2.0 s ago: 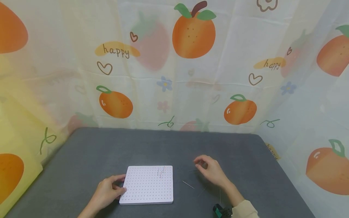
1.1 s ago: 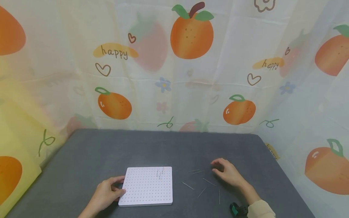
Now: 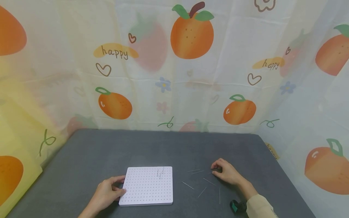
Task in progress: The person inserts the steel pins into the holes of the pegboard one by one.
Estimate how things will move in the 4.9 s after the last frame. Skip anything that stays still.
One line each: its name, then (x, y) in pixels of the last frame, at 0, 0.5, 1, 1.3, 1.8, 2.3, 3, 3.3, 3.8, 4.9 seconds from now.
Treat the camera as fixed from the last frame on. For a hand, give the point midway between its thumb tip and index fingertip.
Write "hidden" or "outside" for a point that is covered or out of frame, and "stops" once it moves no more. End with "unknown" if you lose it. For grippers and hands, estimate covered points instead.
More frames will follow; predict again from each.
steel pin: (214, 171) (215, 171) (214, 171) (214, 172) (215, 168) (210, 168) (201, 168) (196, 168) (185, 169) (169, 173)
right hand: (208, 170) (210, 171) (210, 172) (210, 171) (211, 167) (210, 166) (199, 166) (193, 166) (183, 167) (168, 170)

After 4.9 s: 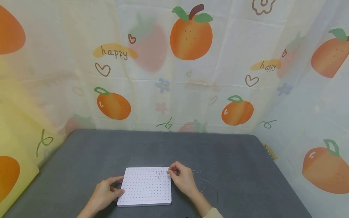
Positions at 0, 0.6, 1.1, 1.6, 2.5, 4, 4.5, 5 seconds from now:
right hand: (166, 170) (161, 171) (160, 172) (160, 173) (175, 168) (192, 172) stops

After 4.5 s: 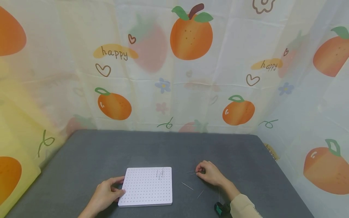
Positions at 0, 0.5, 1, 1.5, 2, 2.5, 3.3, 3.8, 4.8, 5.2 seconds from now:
steel pin: (196, 174) (196, 174) (197, 173) (193, 172) (188, 171) (183, 170) (172, 171) (167, 172) (165, 174) (165, 174)
right hand: (193, 173) (193, 172) (194, 171) (194, 167) (189, 168) (181, 169) (170, 169) (165, 171) stops

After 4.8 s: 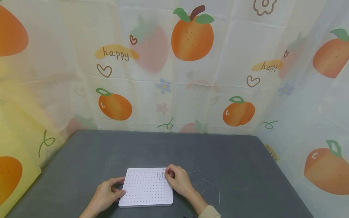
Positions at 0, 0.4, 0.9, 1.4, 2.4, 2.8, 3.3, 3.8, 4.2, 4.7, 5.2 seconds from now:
right hand: (163, 173) (164, 174) (172, 171) (182, 167) (190, 169) (190, 170) (190, 171) (190, 171) (190, 169) (192, 167) (187, 167)

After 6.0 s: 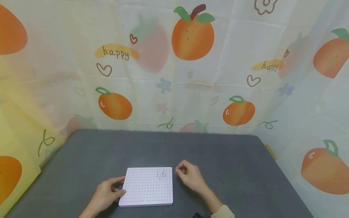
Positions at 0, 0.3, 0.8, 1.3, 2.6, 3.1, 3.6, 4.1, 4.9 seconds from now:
steel pin: (176, 171) (171, 173) (167, 176) (165, 178) stops
right hand: (174, 169) (168, 171) (164, 175) (163, 177) (169, 177) (181, 174) (197, 170) (204, 175) (205, 181)

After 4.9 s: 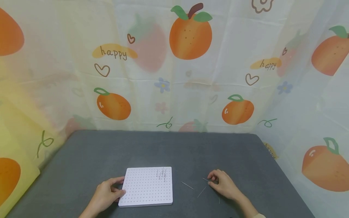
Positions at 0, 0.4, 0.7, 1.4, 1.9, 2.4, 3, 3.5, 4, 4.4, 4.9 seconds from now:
steel pin: (207, 181) (208, 181) (207, 181) (207, 183) (208, 177) (201, 174) (191, 170) (181, 171) (172, 174) (170, 174) (168, 175)
right hand: (205, 180) (205, 181) (205, 182) (205, 182) (204, 175) (198, 168) (188, 168) (179, 169) (171, 171) (168, 172) (166, 172)

